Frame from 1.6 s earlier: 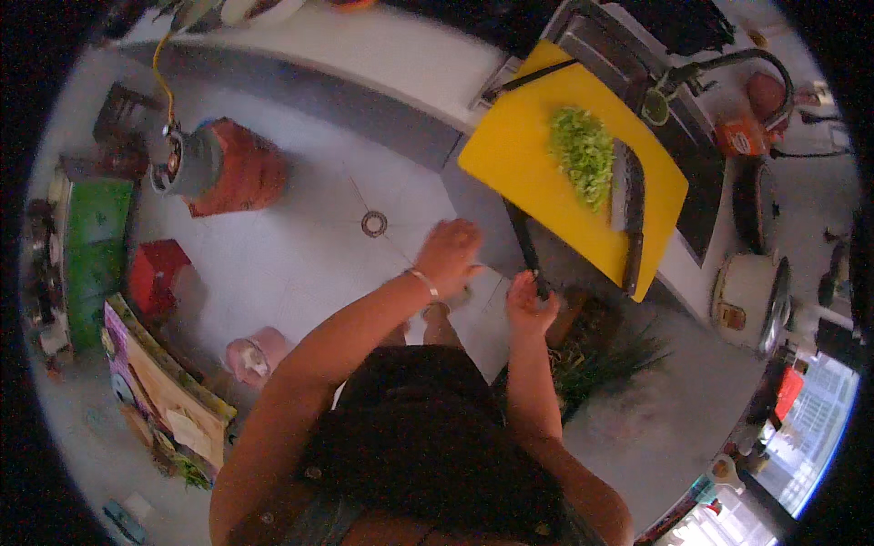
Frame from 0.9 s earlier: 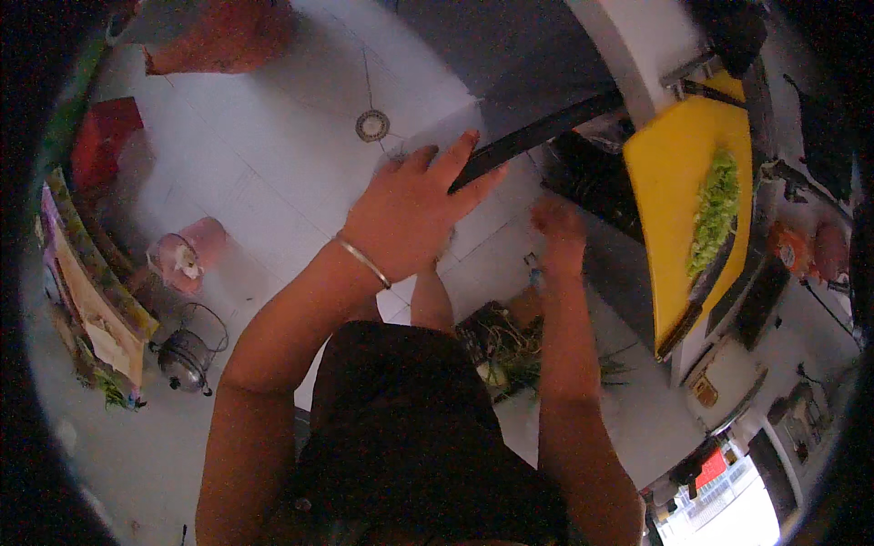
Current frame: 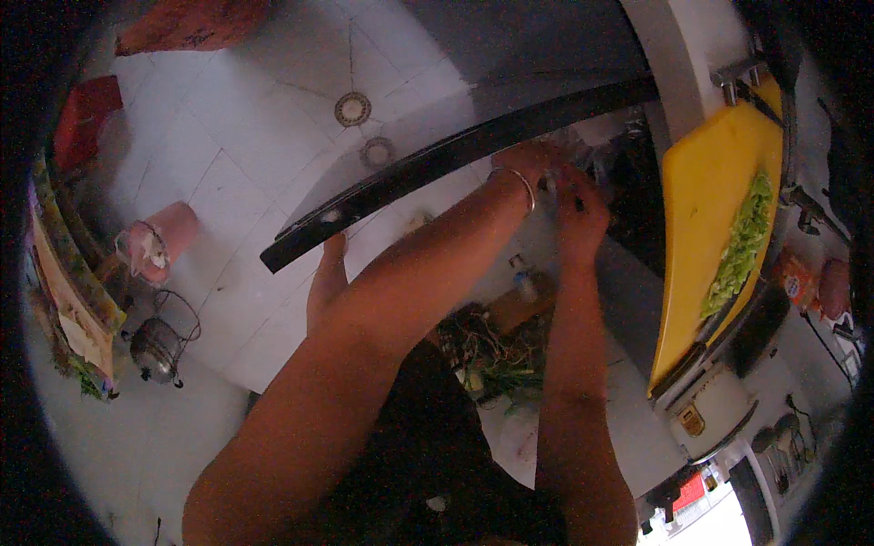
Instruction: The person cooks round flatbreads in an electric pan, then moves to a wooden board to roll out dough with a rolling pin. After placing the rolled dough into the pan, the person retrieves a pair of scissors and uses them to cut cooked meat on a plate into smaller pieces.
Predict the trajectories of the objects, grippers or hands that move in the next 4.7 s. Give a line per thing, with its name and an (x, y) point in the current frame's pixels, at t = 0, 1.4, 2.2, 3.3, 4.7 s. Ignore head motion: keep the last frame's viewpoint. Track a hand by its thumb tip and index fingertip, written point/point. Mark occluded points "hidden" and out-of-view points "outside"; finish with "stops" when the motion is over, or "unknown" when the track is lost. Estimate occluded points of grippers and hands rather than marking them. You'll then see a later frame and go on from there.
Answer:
dark grey cabinet door: (457, 147) (457, 147) (541, 205) (546, 133) (546, 133)
clear plastic bag: (563, 161) (244, 214) (487, 337) hidden hidden
left hand: (563, 161)/(550, 156) (259, 234)/(256, 217) (435, 307)/(472, 276) unknown
right hand: (570, 181)/(568, 170) (538, 167)/(539, 156) (601, 266)/(598, 249) unknown

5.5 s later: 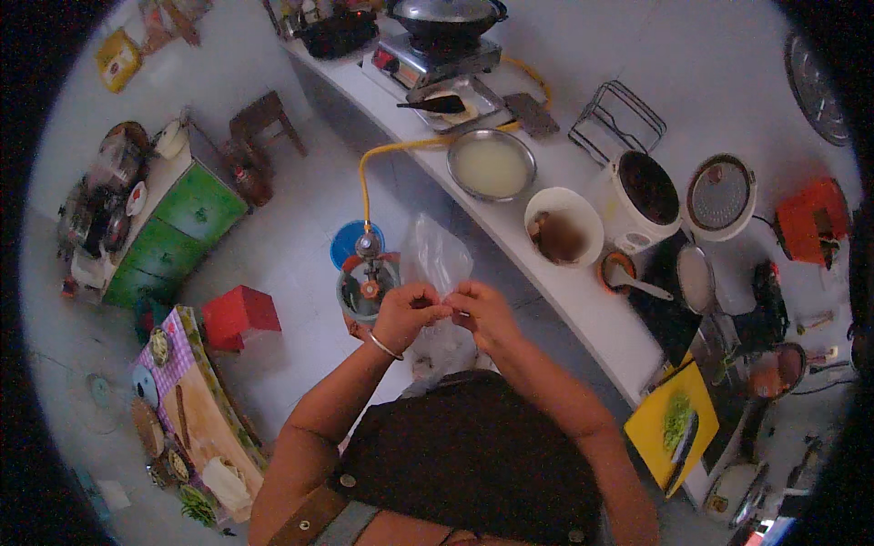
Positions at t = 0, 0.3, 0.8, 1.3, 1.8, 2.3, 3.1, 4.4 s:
clear plastic bag: (437, 266) (461, 247) (469, 194) (505, 71) (499, 50) (468, 81) (451, 108) (451, 109)
black spatula: (437, 104) (437, 104) (437, 104) (437, 104) (428, 118) (390, 75) (437, 68) (437, 67)
left hand: (447, 310)/(436, 308) (452, 258)/(455, 263) (427, 167)/(422, 171) (397, 98)/(389, 99) (389, 121)/(388, 125) (358, 110)/(361, 112) (407, 91)/(410, 92) (411, 99)/(417, 99)
right hand: (450, 293)/(450, 297) (488, 252)/(485, 254) (518, 179)/(513, 177) (569, 58)/(563, 61) (491, 64)/(493, 62) (435, 109)/(430, 104) (477, 126)/(483, 123) (456, 104)/(450, 94)

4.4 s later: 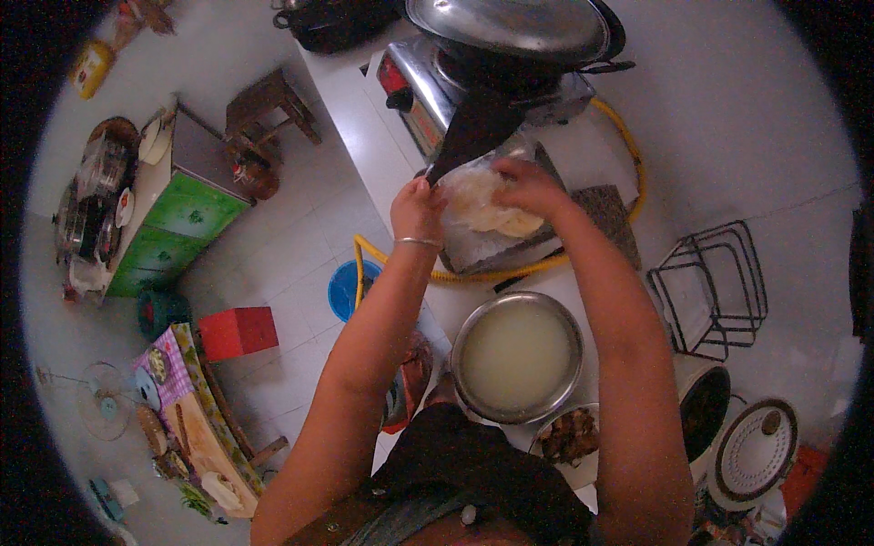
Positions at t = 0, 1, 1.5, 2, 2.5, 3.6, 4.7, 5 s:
black spatula: (471, 132) (482, 169) (475, 205) (483, 238) (468, 246) stops
left hand: (422, 180)/(431, 179) (425, 215)/(427, 214) (407, 223)/(412, 226) (414, 245)/(414, 244) (346, 264)/(350, 254) (450, 444)/(451, 441) (304, 482)/(302, 480) (252, 447)/(254, 448)
right hand: (494, 201)/(490, 170) (515, 230)/(522, 222) (522, 258)/(529, 252) (624, 282)/(623, 264) (725, 525)/(730, 514) (593, 518)/(600, 510) (391, 495)/(397, 480) (271, 434)/(278, 422)

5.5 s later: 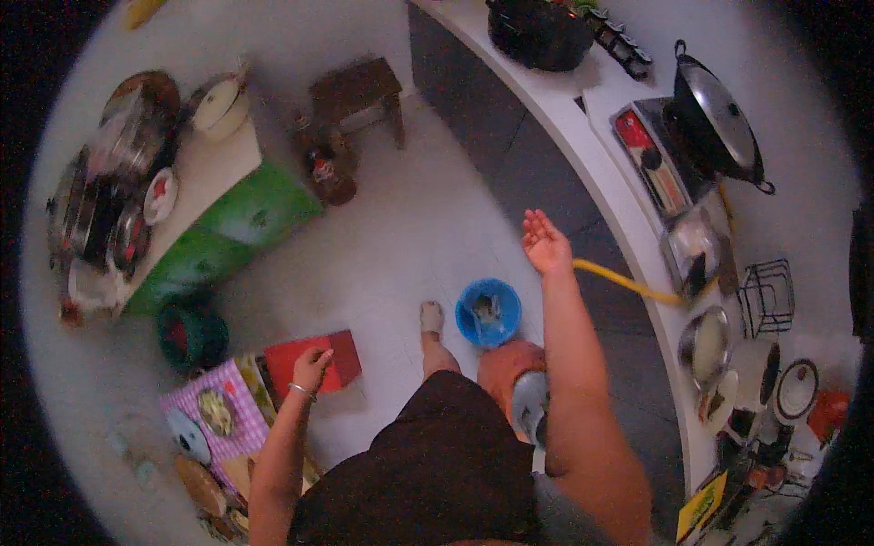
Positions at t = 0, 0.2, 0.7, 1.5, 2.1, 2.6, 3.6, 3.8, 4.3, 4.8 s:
dark grey cabinet door: (498, 143) (498, 143) (498, 143) (532, 198) (496, 208) (486, 214) (481, 206) (486, 203) (512, 158) (512, 158)
black-handled kitchen scissors: hidden hidden hidden hidden hidden hidden (547, 214) (555, 266) (552, 291) (526, 209)
black scissor sheath: hidden hidden hidden hidden hidden hidden hidden (576, 229) (587, 246) (564, 158)
left hand: (329, 350)/(328, 353) (342, 306)/(339, 313) (436, 130)/(451, 150) (553, 153)/(571, 172) (530, 168)/(536, 179) (516, 181)/(513, 177) (513, 180)/(512, 177) (520, 182)/(520, 178) (575, 208)/(583, 215) (564, 168)/(565, 181)
right hand: (545, 221)/(538, 211) (537, 173)/(536, 165) (561, 153)/(564, 149) (568, 268)/(568, 264) (551, 256)/(552, 253) (555, 194)/(563, 189) (548, 227)/(546, 228) (550, 283)/(553, 282) (534, 322)/(542, 324) (497, 245)/(512, 249)

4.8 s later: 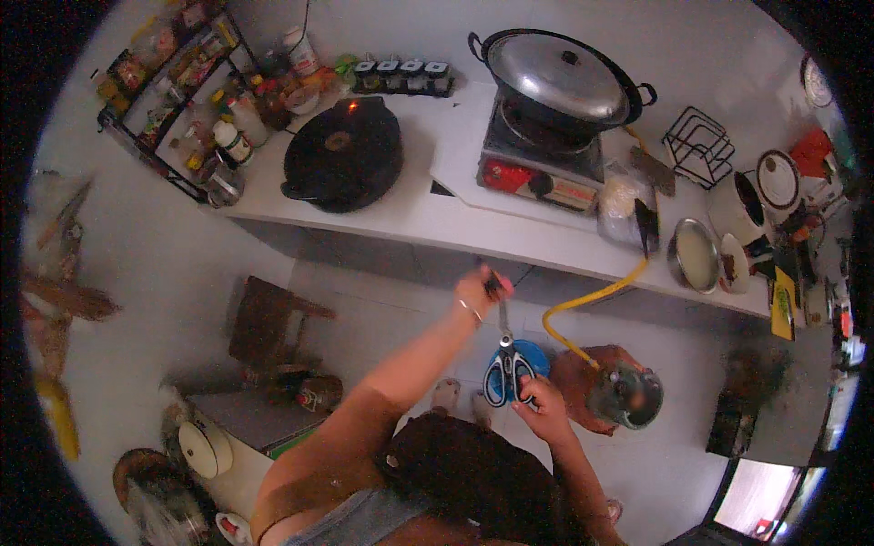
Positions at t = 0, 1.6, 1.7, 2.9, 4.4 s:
black-handled kitchen scissors: (507, 358) (725, 448) (730, 443) (757, 261) (744, 258)
black scissor sheath: (492, 280) (445, 216) stops
left hand: (490, 267)/(501, 277) (721, 442)/(719, 437) (728, 435)/(725, 432) (758, 252)/(749, 251) (744, 263)/(737, 266)
right hand: (516, 406)/(527, 398) (711, 478)/(717, 474) (718, 471)/(722, 468) (762, 261)/(759, 261) (749, 254)/(746, 249)

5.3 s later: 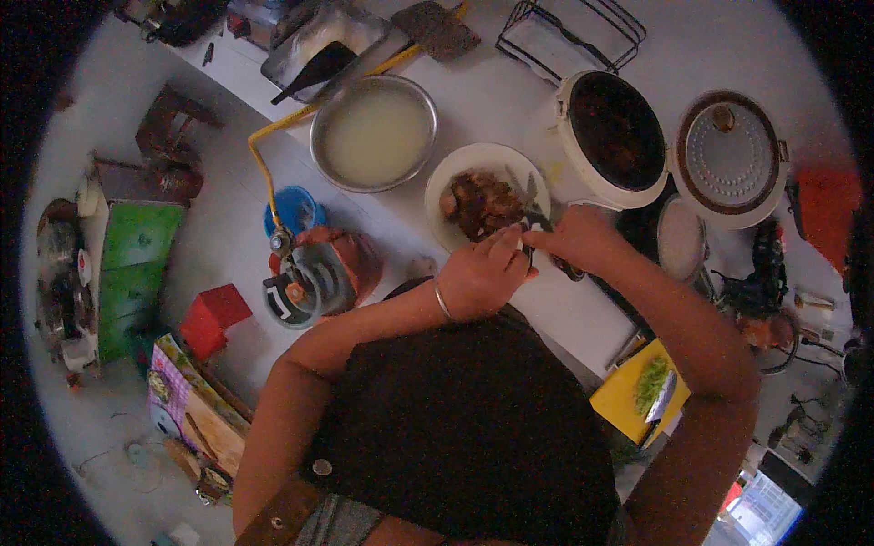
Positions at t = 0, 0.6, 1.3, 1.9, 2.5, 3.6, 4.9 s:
black-handled kitchen scissors: (533, 218) (526, 216) (515, 237) (523, 220) (512, 219) (526, 215) (534, 222)
white bowl of cooked meat: (486, 199) (486, 199) (492, 208) (487, 210) (488, 212) (482, 214) (480, 221)
left hand: (527, 275)/(513, 259) (488, 293)/(488, 264) (465, 239)/(462, 220) (462, 240)/(464, 225) (457, 241)/(457, 222) (445, 237)/(450, 221) (443, 244)/(447, 227)
right hand: (527, 239)/(561, 232) (532, 250)/(550, 250) (530, 268)/(556, 250) (550, 236)/(564, 224) (544, 235)/(549, 226) (561, 219)/(564, 208) (546, 250)/(568, 235)

